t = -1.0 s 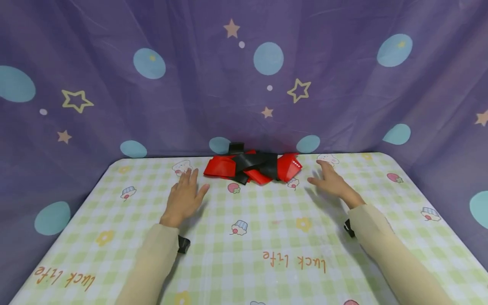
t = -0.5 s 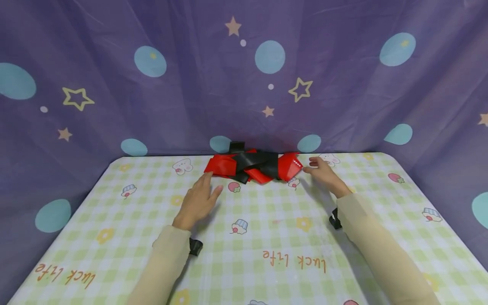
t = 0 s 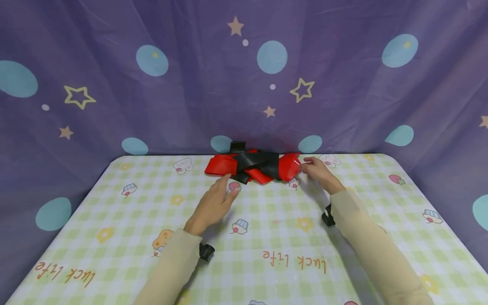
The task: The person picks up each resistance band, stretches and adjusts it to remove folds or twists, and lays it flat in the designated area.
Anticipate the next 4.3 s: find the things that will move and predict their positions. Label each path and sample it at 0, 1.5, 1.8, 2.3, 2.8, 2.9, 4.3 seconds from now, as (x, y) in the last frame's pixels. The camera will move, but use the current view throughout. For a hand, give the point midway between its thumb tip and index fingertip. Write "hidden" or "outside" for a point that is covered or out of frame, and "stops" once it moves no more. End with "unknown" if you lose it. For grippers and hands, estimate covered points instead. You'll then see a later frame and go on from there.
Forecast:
red resistance band: (289, 166) (281, 170) (282, 172) (282, 173) (282, 173) (281, 173) (283, 186)
left hand: (229, 182) (267, 188) (272, 191) (272, 188) (270, 193) (270, 195) (279, 216)
right hand: (297, 163) (280, 170) (280, 177) (279, 186) (271, 190) (270, 188) (278, 168)

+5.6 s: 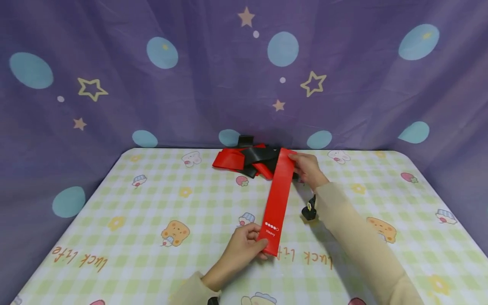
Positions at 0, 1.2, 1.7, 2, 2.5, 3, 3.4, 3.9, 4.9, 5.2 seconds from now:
red resistance band: (277, 200) (238, 207) (221, 209) (211, 211) (203, 216) (199, 218) (203, 220) (205, 226) stops
left hand: (263, 237) (219, 254) (209, 263) (198, 267) (188, 268) (184, 273) (183, 276) (179, 272) (203, 238) (214, 216)
right hand: (284, 155) (248, 153) (226, 156) (217, 161) (214, 167) (213, 169) (216, 169) (227, 164) (234, 160) (232, 157)

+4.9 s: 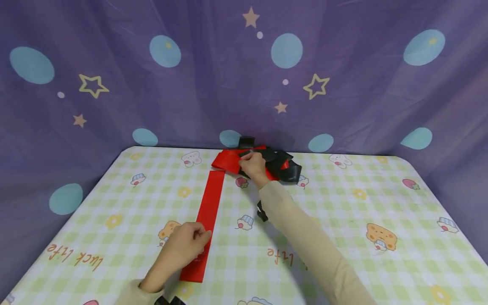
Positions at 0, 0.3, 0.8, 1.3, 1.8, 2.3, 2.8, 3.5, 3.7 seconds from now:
red resistance band: (228, 161) (229, 161) (227, 159) (230, 158) (232, 150) (232, 140) (233, 131) (247, 127) (248, 124)
left hand: (202, 239) (213, 217) (218, 177) (223, 156) (224, 150) (224, 146) (225, 133) (240, 143) (239, 145)
right hand: (235, 161) (233, 158) (231, 157) (228, 155) (232, 143) (236, 127) (239, 104) (254, 84) (262, 80)

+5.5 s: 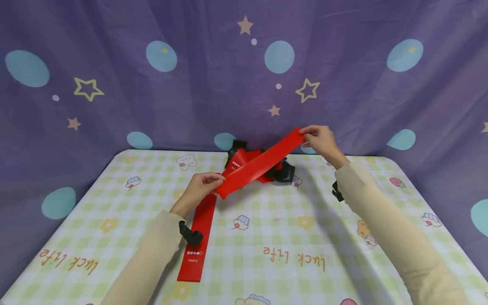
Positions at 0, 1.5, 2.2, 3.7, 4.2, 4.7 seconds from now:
red resistance band: (262, 164) (262, 180) (259, 202) (235, 225) (228, 233) (225, 235)
left hand: (218, 180) (206, 191) (207, 233) (212, 285) (204, 300) (201, 301)
right hand: (297, 135) (303, 170) (293, 169) (245, 171) (229, 181) (223, 182)

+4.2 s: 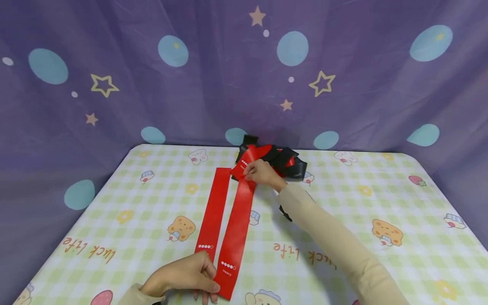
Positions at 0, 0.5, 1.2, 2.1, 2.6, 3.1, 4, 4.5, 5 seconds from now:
red resistance band: (238, 229) (235, 231) (235, 223) stops
left hand: (213, 294) (211, 294) (217, 280) (216, 278) (216, 282) (213, 284) (217, 248) (222, 210) (224, 181)
right hand: (240, 177) (234, 178) (232, 171) (228, 169) (229, 169) (230, 170) (240, 170) (245, 175) (254, 177)

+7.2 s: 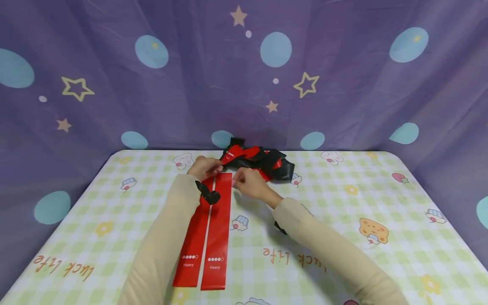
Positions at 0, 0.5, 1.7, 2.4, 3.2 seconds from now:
red resistance band: (241, 152) (241, 154) (233, 155) (229, 154) (228, 157)
left hand: (216, 163) (218, 171) (211, 169) (210, 167) (215, 178)
right hand: (230, 182) (223, 171) (216, 167) (216, 166) (223, 157)

